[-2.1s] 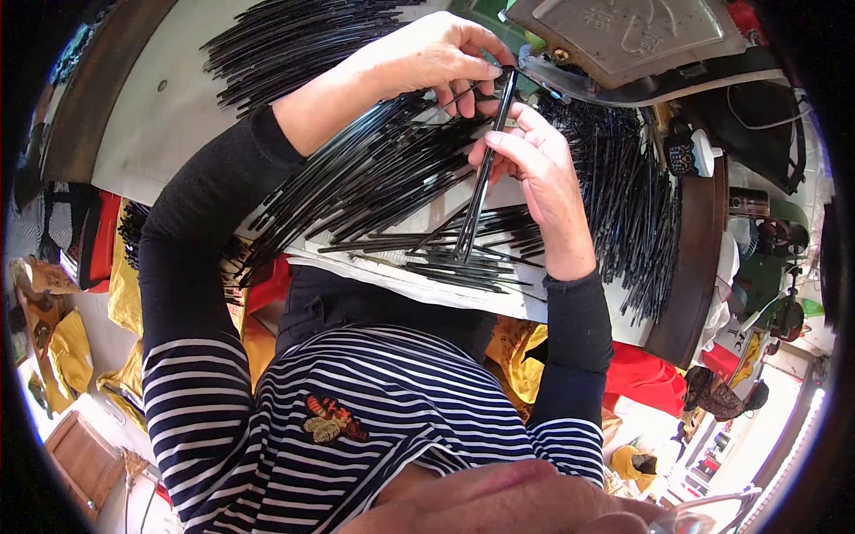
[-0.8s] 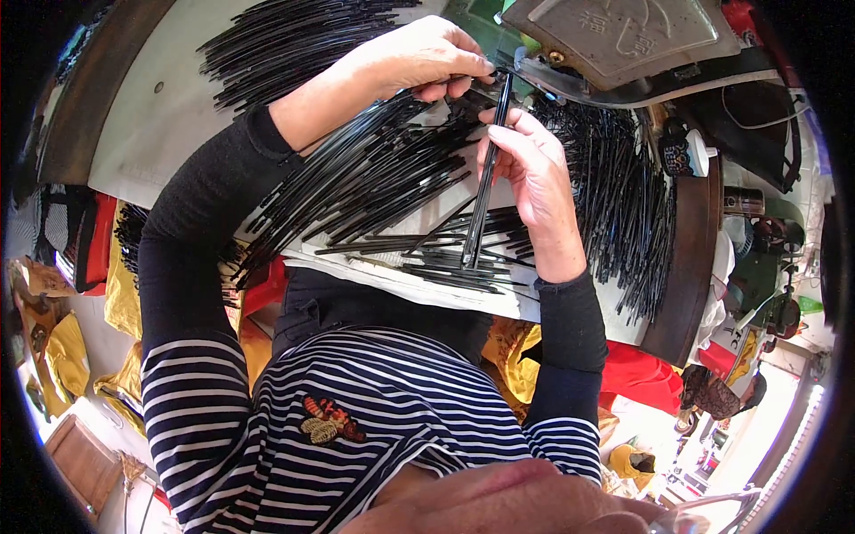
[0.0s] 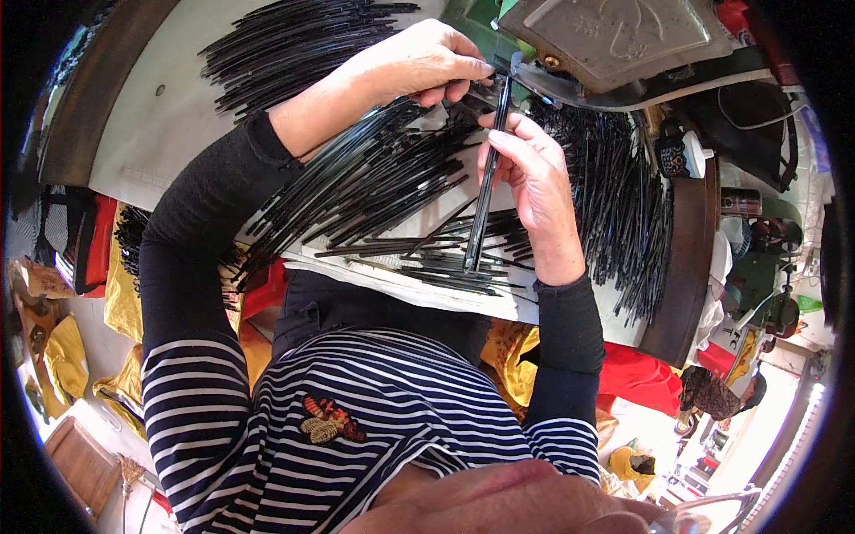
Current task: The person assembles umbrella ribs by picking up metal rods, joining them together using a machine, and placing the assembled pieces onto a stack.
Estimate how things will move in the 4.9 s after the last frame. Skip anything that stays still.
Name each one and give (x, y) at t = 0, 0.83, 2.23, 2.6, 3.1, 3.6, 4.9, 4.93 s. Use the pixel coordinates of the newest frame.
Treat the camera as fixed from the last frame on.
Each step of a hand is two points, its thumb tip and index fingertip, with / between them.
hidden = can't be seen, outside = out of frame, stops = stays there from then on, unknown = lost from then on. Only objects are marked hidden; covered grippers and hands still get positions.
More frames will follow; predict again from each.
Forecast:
left hand: (492, 71)/(481, 80) (492, 74)/(479, 79) (494, 71)/(501, 67) (494, 70)/(500, 68) (494, 72)/(499, 68) (499, 80)/(488, 81) (485, 81)/(482, 89) (499, 85)/(493, 97)

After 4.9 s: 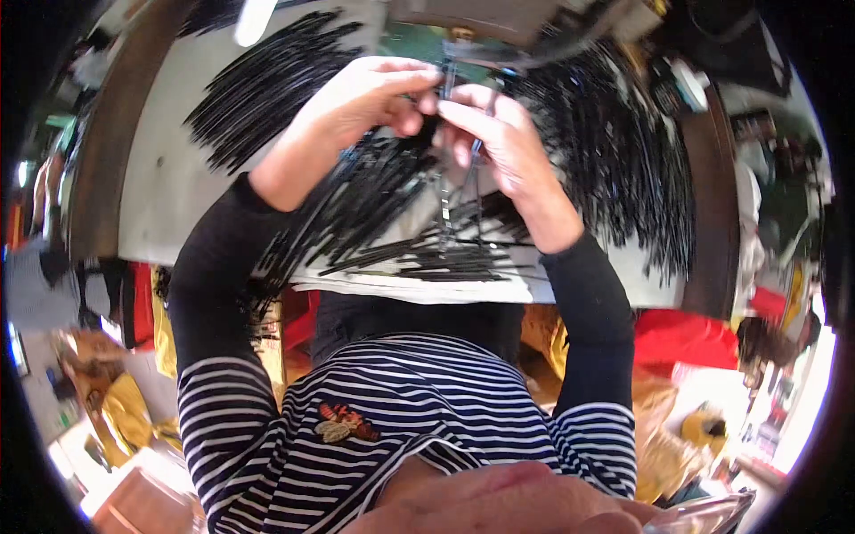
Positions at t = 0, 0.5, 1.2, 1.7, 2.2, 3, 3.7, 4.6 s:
black folded umbrella rib assembly: (446, 160) (440, 149) (435, 155) (477, 157) hidden hidden hidden hidden
short black metal strut: hidden hidden hidden hidden hidden hidden (433, 136) (405, 109)
thin black wire link: hidden hidden hidden hidden hidden hidden (489, 121) (449, 109)
left hand: (432, 72)/(435, 86) (428, 69)/(422, 92) (425, 72)/(420, 94) (446, 82)/(436, 93) (444, 110)/(436, 116) (428, 206)/(414, 188) (430, 144)/(429, 137) (421, 95)/(425, 102)
right hand: (446, 106)/(436, 114) (437, 90)/(429, 98) (437, 88)/(427, 97) (454, 103)/(449, 122) (664, 139)/(664, 127) (519, 133)/(513, 120) (504, 125)/(503, 118) (459, 119)/(453, 121)

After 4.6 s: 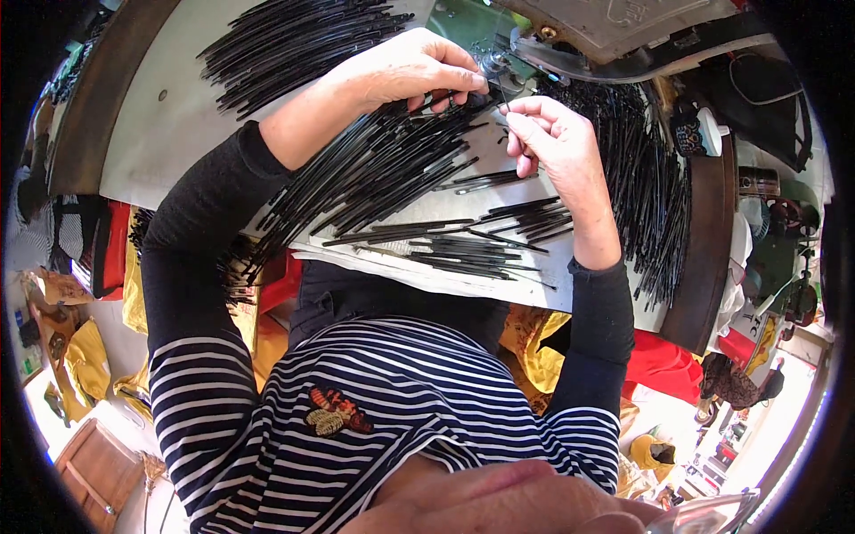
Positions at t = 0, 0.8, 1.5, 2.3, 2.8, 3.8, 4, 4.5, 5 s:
short black metal strut: (461, 91) (479, 75) (530, 128) (512, 168) (521, 166) (514, 99) (506, 102) (518, 64) (521, 64)
black umbrella rib with joint: hidden hidden (319, 125) (359, 137) (370, 130) (410, 117) (410, 105) (438, 52) (448, 51)
thin black wire link: (505, 104) (518, 82) (510, 90) (501, 99) (506, 90) hidden hidden hidden hidden
left hand: (484, 82)/(481, 91) (497, 63)/(494, 75) (372, 48)/(366, 46) (472, 72)/(465, 61) (481, 68)/(473, 57) (482, 98)/(464, 104) (487, 94)/(464, 107) (477, 45)/(459, 60) (488, 45)/(470, 58)
right hand: (514, 117)/(504, 117) (533, 93)/(523, 82) (567, 85)/(551, 80) (495, 111)/(477, 107) (501, 105)/(482, 101) (512, 104)/(499, 94) (538, 94)/(519, 89) (568, 77)/(547, 71) (567, 78)/(548, 73)

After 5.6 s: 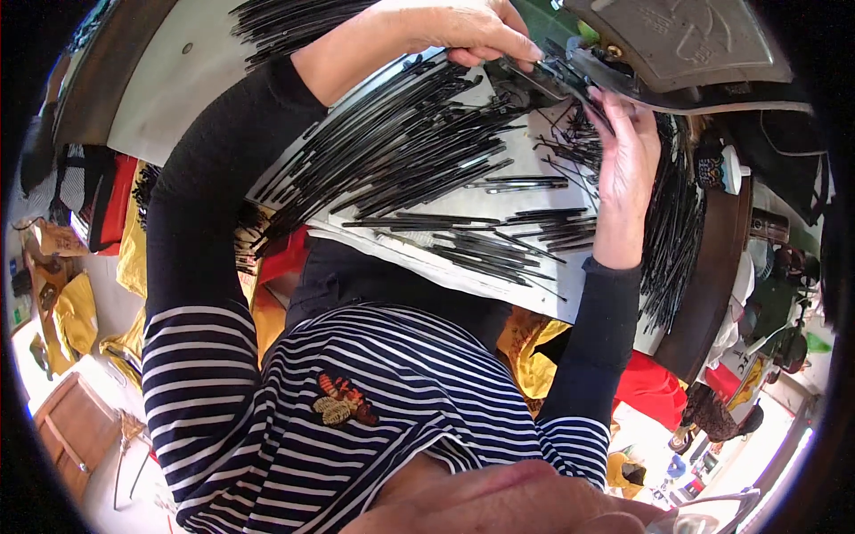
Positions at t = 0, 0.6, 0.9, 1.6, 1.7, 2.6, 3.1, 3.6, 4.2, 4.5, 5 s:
short black metal strut: (568, 83) (560, 182) (546, 191) (531, 216) (530, 215) (525, 209) (542, 213) (538, 208) (530, 201) (524, 202) (539, 212)
black umbrella rib with joint: (514, 56) (533, 140) (529, 151) (521, 162) (521, 160) (526, 157) (537, 159) (531, 153) (522, 149) (515, 146) (530, 152)
thin black metal rod: hidden hidden hidden (432, 92) (434, 90) (447, 99) (454, 95) (463, 135) stops
left hand: (539, 51)/(516, 69) (440, 56)/(431, 50) (438, 57)/(429, 53) (531, 63)/(534, 61) (530, 63)/(536, 60) (551, 59)/(538, 61) (549, 63)/(541, 71) (553, 71)/(531, 92) stops
right hand: (612, 96)/(613, 88) (532, 131)/(523, 111) (527, 138)/(516, 119) (523, 142)/(516, 121) (523, 140)/(516, 119) (537, 125)/(527, 113) (549, 113)/(544, 109) (546, 109)/(538, 102) (541, 101)/(532, 99) (540, 95)/(530, 94) (551, 97)/(539, 99)

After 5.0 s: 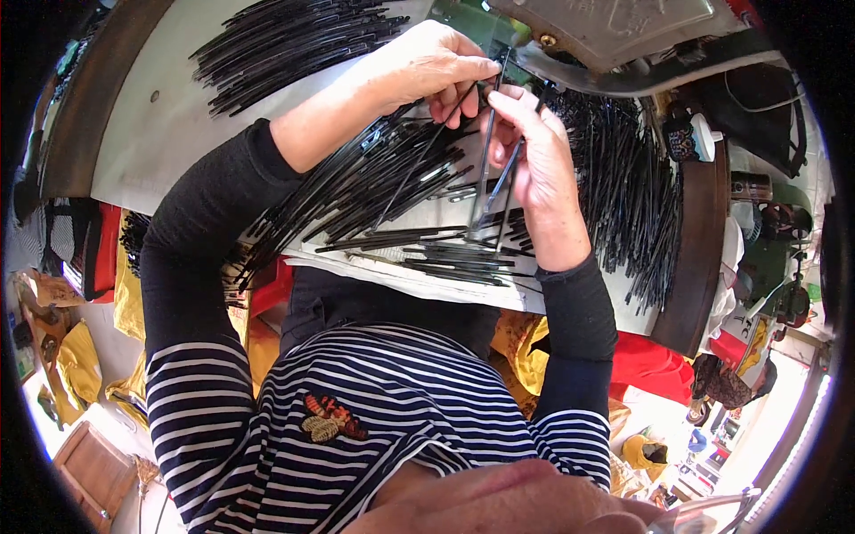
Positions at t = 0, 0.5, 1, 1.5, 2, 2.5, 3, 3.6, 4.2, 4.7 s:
black umbrella rib with joint: (489, 154) (656, 210) hidden hidden hidden hidden hidden hidden hidden hidden
short black metal strut: hidden (501, 180) (501, 180) (502, 169) (487, 132) (461, 113) (449, 91) (451, 90) (454, 71) (502, 77)
thin black wire link: hidden hidden hidden (531, 118) (525, 126) (506, 137) (498, 105) (498, 101) (505, 82) (529, 74)
left hand: (507, 69)/(480, 95) (501, 111)/(473, 117) (479, 181)/(475, 163) (477, 170)/(471, 159) (475, 135)/(462, 128) (475, 103)/(478, 103) (480, 87)/(473, 91) (480, 79)/(475, 92) (489, 66)/(484, 79) (502, 72)/(500, 88)
right hand: (502, 96)/(491, 100) (658, 179)/(649, 168) (550, 152)/(550, 138) (539, 113)/(542, 106) (534, 116)/(528, 111) (503, 138)/(501, 132) (505, 114)/(494, 108) (505, 111)/(490, 108) (514, 95)/(501, 90) (557, 90)/(549, 80)

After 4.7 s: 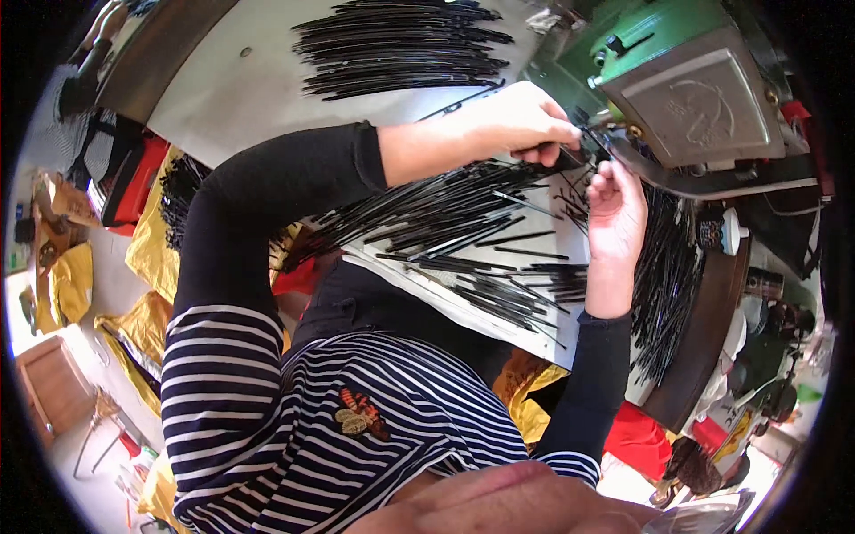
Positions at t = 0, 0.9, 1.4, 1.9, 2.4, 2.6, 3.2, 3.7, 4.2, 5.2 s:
short black metal strut: (574, 140) (577, 214) (561, 230) (567, 229) (570, 231) (563, 225) (571, 166) (589, 139) (589, 136) (576, 250)
black umbrella rib with joint: (427, 116) (396, 135) (458, 172) (464, 165) (460, 162) (456, 156) (490, 138) (525, 108) (530, 106) (540, 173)
thin black wire link: (597, 143) (581, 148) (570, 153) (576, 151) (574, 153) hidden hidden hidden hidden hidden
left hand: (580, 138)/(572, 150) (501, 73)/(489, 55) (562, 133)/(563, 115) (574, 132)/(575, 117) (576, 132)/(567, 126) (572, 134)/(555, 137) (561, 155)/(539, 160) (565, 112)/(538, 117) (566, 110)/(541, 114) (552, 172)/(522, 169)
right hand: (618, 164)/(613, 152) (594, 162)/(578, 154) (561, 174)/(546, 157) (567, 170)/(552, 151) (568, 172)/(551, 155) (560, 174)/(542, 159) (589, 168)/(576, 157) (624, 160)/(608, 149) (622, 157)/(608, 149) (558, 195)/(561, 176)

